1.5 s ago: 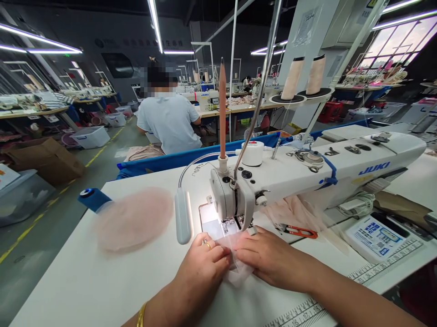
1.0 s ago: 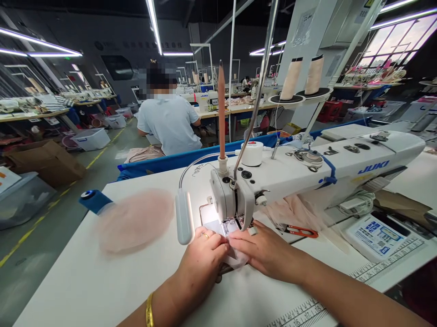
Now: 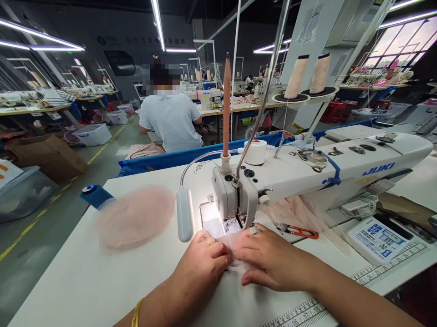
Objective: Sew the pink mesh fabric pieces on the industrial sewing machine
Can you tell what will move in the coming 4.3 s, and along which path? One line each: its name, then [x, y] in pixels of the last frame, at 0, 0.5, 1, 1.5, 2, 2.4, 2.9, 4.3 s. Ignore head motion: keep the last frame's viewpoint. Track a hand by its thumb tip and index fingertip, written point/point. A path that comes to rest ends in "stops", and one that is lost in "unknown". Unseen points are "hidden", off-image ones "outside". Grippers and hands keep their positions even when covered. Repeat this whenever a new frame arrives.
sheer pink mesh fabric piece: [234, 249] [231, 246] [231, 246] [230, 238] [225, 233] [226, 255] [234, 252] [231, 251]
left hand: [224, 256]/[229, 269] [220, 246]/[225, 256] [219, 250]/[221, 264] [221, 240]/[225, 245] [223, 238]/[219, 233] [232, 285]/[222, 276] [226, 254]/[231, 262] [223, 244]/[229, 249]
right hand: [238, 286]/[247, 268] [235, 263]/[238, 254] [236, 258]/[242, 253] [234, 247]/[232, 234] [235, 240]/[230, 230] [243, 256]/[230, 251] [246, 253]/[243, 259] [236, 265]/[233, 251]

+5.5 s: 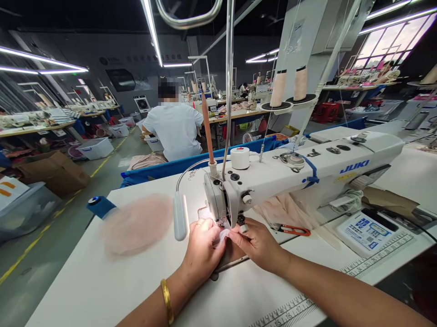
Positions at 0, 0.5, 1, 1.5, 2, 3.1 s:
sheer pink mesh fabric piece: [224, 234] [229, 248] [226, 250] [226, 247] [225, 246] [224, 233]
left hand: [222, 233]/[217, 245] [222, 252]/[226, 264] [214, 247]/[219, 257] [216, 253]/[221, 264] [214, 249]/[225, 253] [217, 234]/[217, 240]
right hand: [233, 230]/[233, 243] [234, 259]/[240, 258] [233, 254]/[235, 253] [234, 253]/[236, 256] [236, 248]/[236, 254] [231, 229]/[225, 232]

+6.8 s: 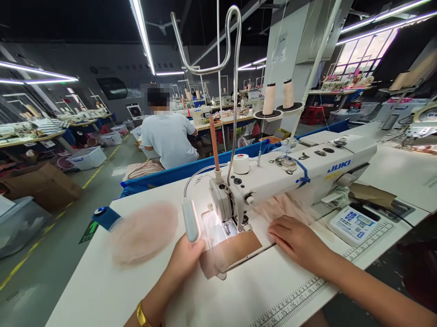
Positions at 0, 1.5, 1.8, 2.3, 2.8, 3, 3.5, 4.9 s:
sheer pink mesh fabric piece: [205, 268] [218, 263] [218, 263] [206, 263] [217, 262] [217, 262] [221, 262] [227, 261]
left hand: [208, 240]/[203, 243] [220, 249]/[214, 267] [223, 251]/[219, 270] [211, 247]/[201, 276] [214, 259]/[206, 269] [211, 261]/[202, 268] [215, 271]/[206, 279] [228, 259]/[229, 253]
right hand: [272, 233]/[269, 240] [228, 250]/[234, 254] [223, 254]/[234, 261] [236, 232]/[243, 240] [229, 246]/[235, 252] [232, 240]/[239, 250] [236, 246]/[243, 256] [233, 253]/[234, 260]

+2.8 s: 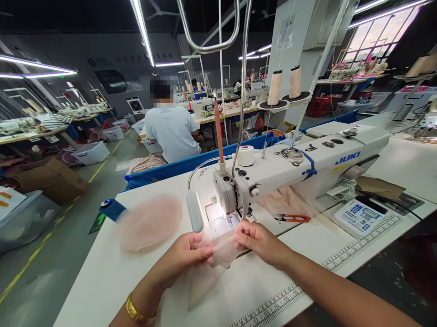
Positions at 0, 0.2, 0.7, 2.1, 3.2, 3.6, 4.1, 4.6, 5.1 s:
sheer pink mesh fabric piece: [221, 251] [221, 251] [225, 251] [231, 250] [271, 294] [245, 261] [240, 253] [240, 247] [238, 250]
left hand: [218, 248]/[211, 258] [216, 250]/[206, 257] [220, 260]/[211, 267] [232, 249]/[233, 243] [260, 283]/[252, 290] [230, 244]/[233, 251] [229, 239]/[235, 242] [228, 235]/[235, 233] [229, 234]/[236, 232]
right hand: [232, 236]/[238, 242] [236, 231]/[242, 240] [240, 236]/[247, 245] [236, 243]/[237, 249] [257, 270]/[264, 275] [239, 233]/[241, 237] [243, 235]/[236, 239] [244, 228]/[236, 229] [240, 261]/[239, 244]

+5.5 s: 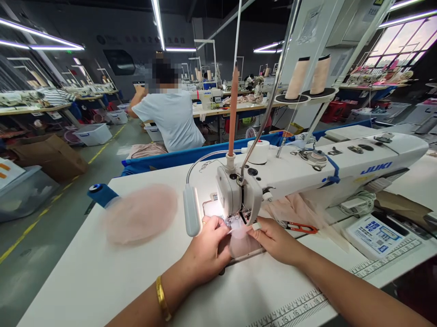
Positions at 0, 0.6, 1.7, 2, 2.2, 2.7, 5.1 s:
sheer pink mesh fabric piece: [239, 243] [238, 255] [234, 248] [231, 244] [229, 243] [230, 246] [217, 247]
left hand: [222, 244]/[229, 244] [227, 250]/[237, 257] [223, 237]/[231, 243] [221, 233]/[226, 237] [218, 231]/[224, 229] [220, 256]/[217, 261] unknown
right hand: [246, 227]/[243, 236] [244, 280]/[244, 260] [238, 252]/[237, 244] [238, 248]/[236, 238] [238, 248]/[235, 237] [244, 248]/[234, 243] [240, 253]/[224, 247]

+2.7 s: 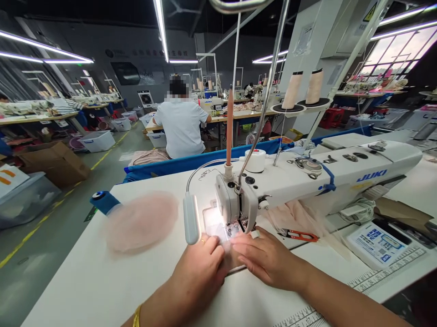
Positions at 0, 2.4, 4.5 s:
sheer pink mesh fabric piece: [230, 254] [216, 256] [259, 260]
right hand: [244, 257]/[233, 251] [240, 262]/[223, 255] [269, 312]/[258, 309]

